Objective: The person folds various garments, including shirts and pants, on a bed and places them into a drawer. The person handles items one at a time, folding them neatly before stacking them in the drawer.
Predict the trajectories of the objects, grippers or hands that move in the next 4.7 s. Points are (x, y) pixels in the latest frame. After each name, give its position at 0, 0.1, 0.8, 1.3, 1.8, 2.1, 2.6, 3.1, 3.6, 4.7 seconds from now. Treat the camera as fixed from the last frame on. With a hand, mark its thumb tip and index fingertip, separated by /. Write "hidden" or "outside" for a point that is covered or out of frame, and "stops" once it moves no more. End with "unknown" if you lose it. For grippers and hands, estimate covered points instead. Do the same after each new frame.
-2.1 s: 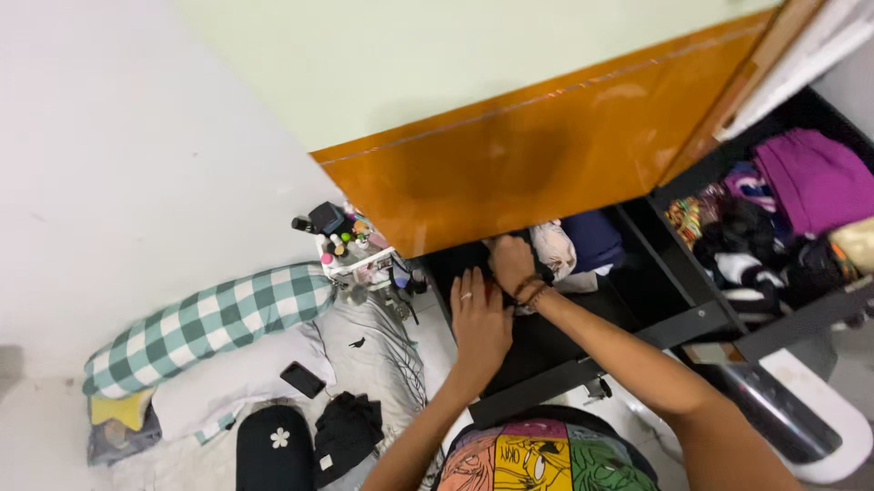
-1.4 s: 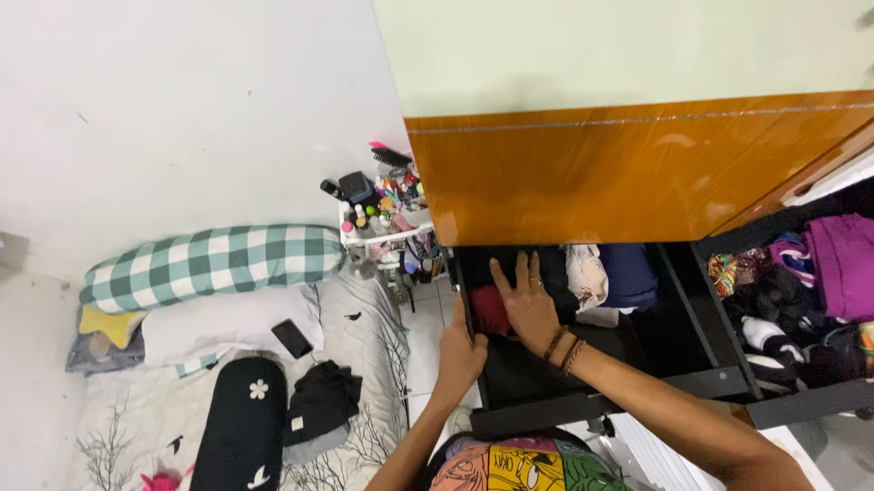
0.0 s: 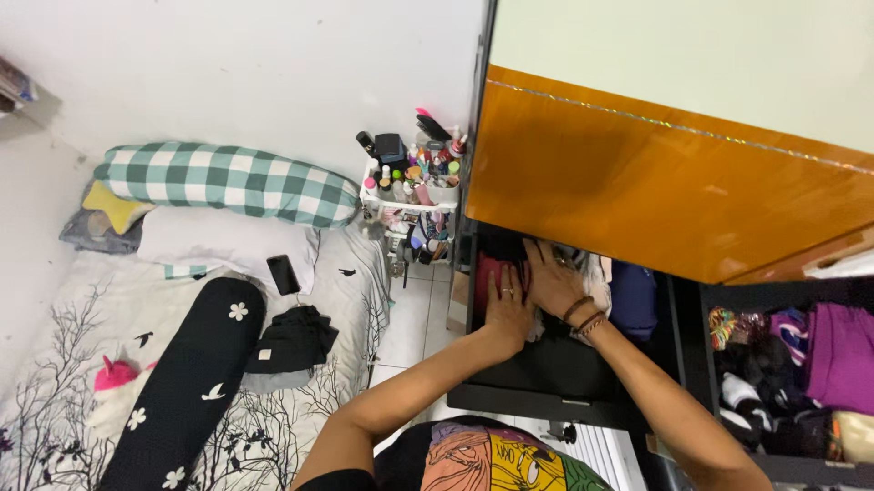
gray folded garment: (277, 381) (277, 381) (277, 381) (277, 381) (277, 381) (272, 384) (277, 368) (286, 409) hidden hidden
black folded garment with white label: (294, 341) (294, 341) (294, 341) (294, 341) (294, 341) (294, 341) (281, 326) (245, 327) (282, 411) (262, 406)
black shorts with lettered stripe: hidden hidden hidden hidden hidden hidden (183, 379) (183, 379) (183, 379) (195, 352)
left hand: (523, 323)/(528, 284) (525, 326)/(530, 284) (528, 332)/(525, 301) (322, 394)/(321, 386) (297, 403)/(300, 408) (291, 375)/(294, 383) (299, 366)/(295, 370) (295, 428)/(282, 438) (291, 421)/(281, 420) (281, 367)/(257, 353)
right hand: (525, 273)/(528, 237) (527, 270)/(526, 238) (511, 310)/(511, 287) (226, 408)/(226, 398) (291, 390)/(282, 382) (292, 360)/(275, 352) (285, 326)/(281, 324) (276, 345)/(260, 339) (299, 384)/(295, 373) (287, 353)/(275, 352)

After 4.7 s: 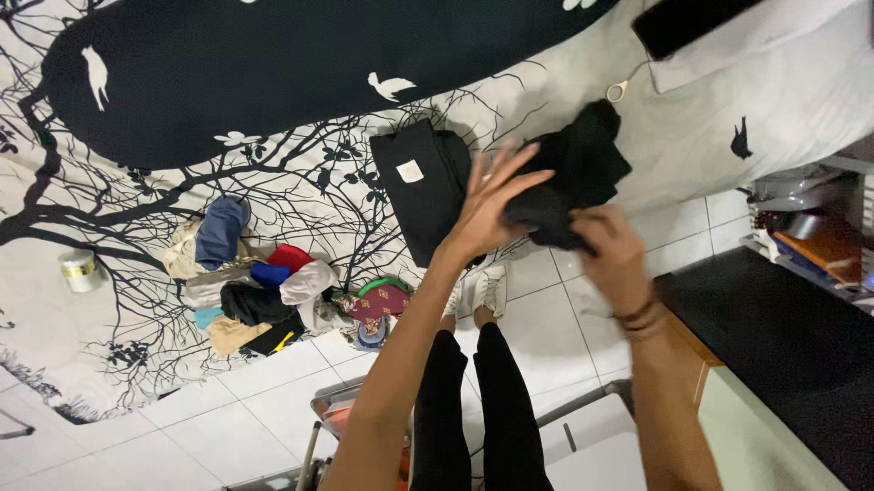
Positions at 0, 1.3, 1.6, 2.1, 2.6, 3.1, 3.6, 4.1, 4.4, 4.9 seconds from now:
black shorts with lettered stripe: (571, 177) (557, 195) (579, 194) (553, 166) (434, 201) (433, 215) outside hidden hidden hidden
left hand: (535, 226)/(546, 166) (502, 134)/(462, 109) (550, 166)/(543, 135) (531, 187)/(495, 157) (416, 182)/(400, 158) (428, 222)/(422, 223) outside unknown
right hand: (581, 240)/(577, 221) (548, 306)/(542, 301) (562, 295)/(559, 287) (567, 176)/(602, 123) (479, 221)/(515, 194) (481, 208)/(478, 202) outside outside outside outside

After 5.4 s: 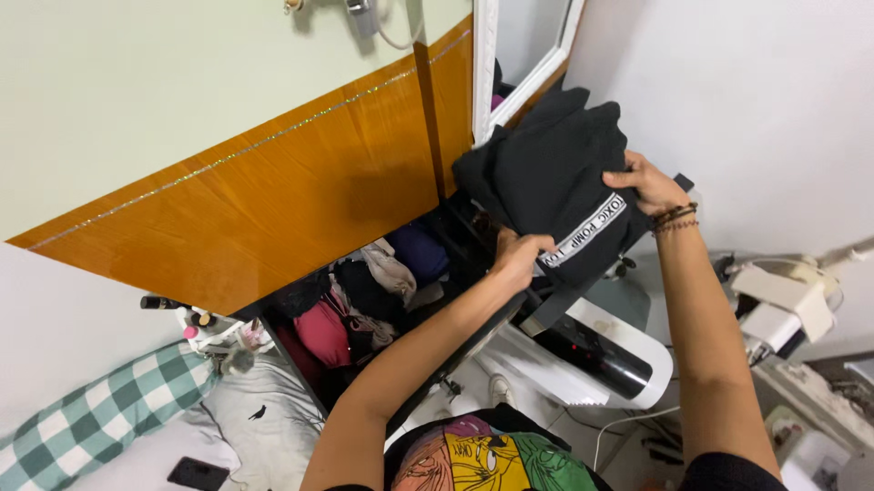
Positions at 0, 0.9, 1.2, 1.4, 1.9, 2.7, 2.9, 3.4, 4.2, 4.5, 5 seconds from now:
black shorts with lettered stripe: (553, 184) (672, 132) (552, 204) (543, 211) (543, 205) (527, 206) (528, 213) (536, 215) (532, 199) stops
black wardrobe drawer with keys: (567, 293) (567, 293) (567, 293) (567, 293) (567, 293) (567, 293) (567, 293) (567, 293) (574, 179) (563, 189) (563, 189)
left hand: (550, 250)/(537, 221) (653, 217)/(615, 193) (544, 240)/(515, 225) (540, 247)/(492, 223) (554, 246)/(517, 171) (544, 268)/(503, 188) (538, 268)/(506, 188) (558, 266)/(556, 185) (546, 234)/(542, 161) (544, 235)/(511, 169) (536, 231)/(493, 183)
right hand: (603, 178)/(590, 156) (689, 141)/(682, 123) (582, 178)/(573, 174) (565, 184)/(561, 181) (577, 251)/(554, 188) (551, 238)/(522, 170) (539, 240)/(515, 169) (615, 265)/(662, 205) (583, 254)/(639, 202) (598, 246)/(626, 196) (499, 172)/(500, 145)

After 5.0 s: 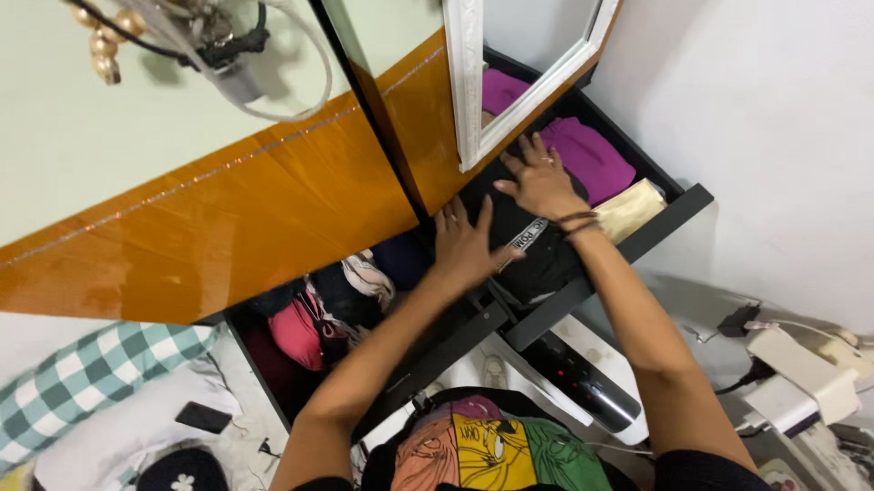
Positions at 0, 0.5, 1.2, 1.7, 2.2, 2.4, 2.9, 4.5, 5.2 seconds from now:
black shorts with lettered stripe: (530, 229) (527, 225) (536, 225) (535, 216) (526, 205) (525, 198) (496, 206) (493, 180) hidden
black wardrobe drawer with keys: (567, 215) (567, 215) (572, 220) (572, 216) (563, 200) (557, 196) (551, 193) (530, 169) (533, 150)
left hand: (529, 266)/(488, 201) (482, 359)/(489, 319) (547, 246)/(511, 173) (545, 245)/(509, 172) (552, 224)/(520, 162) (540, 213)/(515, 168) (529, 274)/(513, 231) (486, 230)/(484, 224) (503, 195)/(499, 192)
right hand: (498, 189)/(504, 154) (629, 258)/(674, 248) (560, 313)/(626, 276) (544, 305)/(614, 270) (534, 287)/(599, 251) (537, 270)/(599, 228) (519, 232)/(511, 174) (549, 192)/(561, 198) (523, 152)/(532, 162)

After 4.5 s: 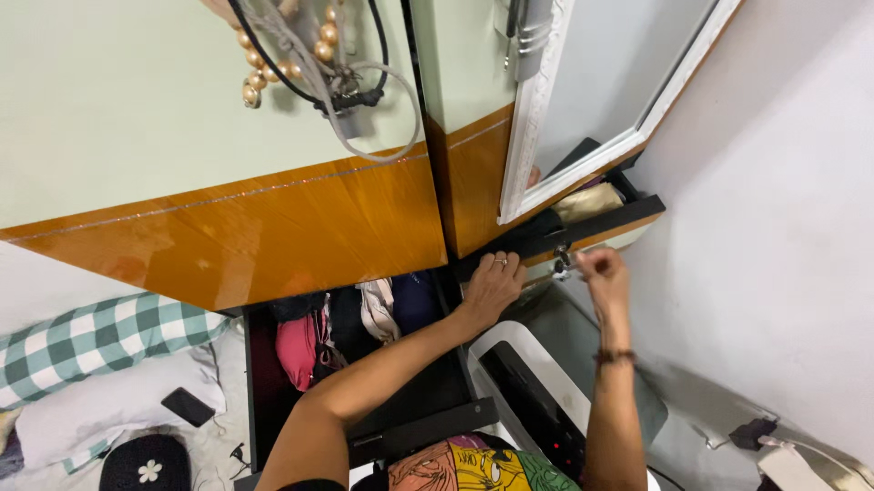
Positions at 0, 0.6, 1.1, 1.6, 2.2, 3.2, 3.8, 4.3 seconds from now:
black wardrobe drawer with keys: (563, 229) (569, 212) hidden hidden hidden hidden hidden hidden
left hand: (510, 278)/(508, 272) (531, 248)/(528, 244) (403, 391)/(396, 376) outside outside outside outside outside
right hand: (577, 255)/(588, 262) (558, 211)/(565, 222) unknown

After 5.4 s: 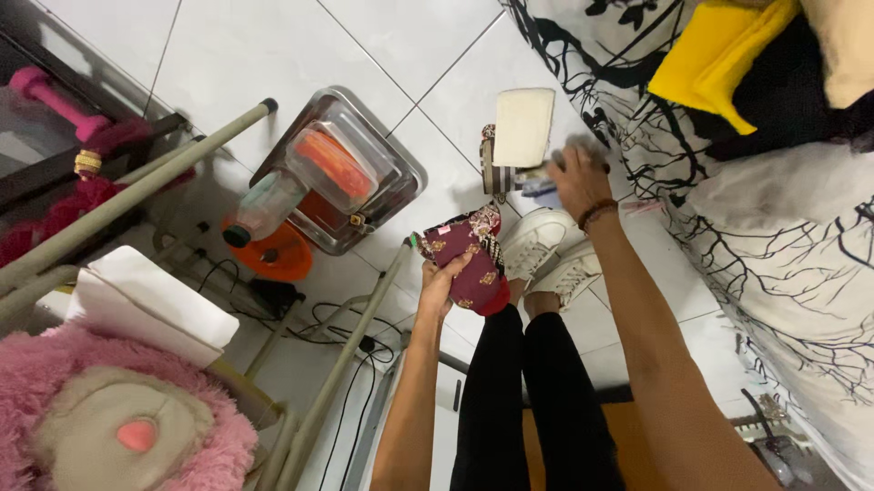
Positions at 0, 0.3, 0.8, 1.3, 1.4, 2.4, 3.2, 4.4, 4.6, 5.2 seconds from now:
maroon patterned socks: (466, 263) (472, 241) (469, 215) (444, 226) (446, 219) hidden hidden hidden hidden hidden
black and white patterned socks: (490, 235) (463, 197) (466, 195) (468, 200) (467, 197) (444, 227) (489, 313) hidden hidden hidden
bunch of blue socks: (544, 177) (559, 219) (514, 238) (502, 254) (502, 260) (456, 271) (495, 367) hidden hidden hidden
cream folded socks: (523, 127) (523, 127) (523, 127) (523, 127) (523, 127) (522, 123) (789, 478) hidden hidden outside
brown striped socks: (497, 175) (497, 175) (497, 175) (497, 175) (497, 175) (502, 173) outside hidden hidden hidden
left hand: (467, 256)/(466, 245) (474, 238)/(452, 217) (495, 244)/(469, 211) (469, 248)/(468, 231) (475, 242)/(467, 222) (461, 275)/(445, 252) (507, 393)/(468, 330) unknown
right hand: (564, 175)/(552, 164) (570, 228)/(576, 198) (523, 264)/(532, 214) (528, 275)/(528, 262) (538, 274)/(537, 264) (509, 155)/(571, 111) outside/(735, 438) unknown

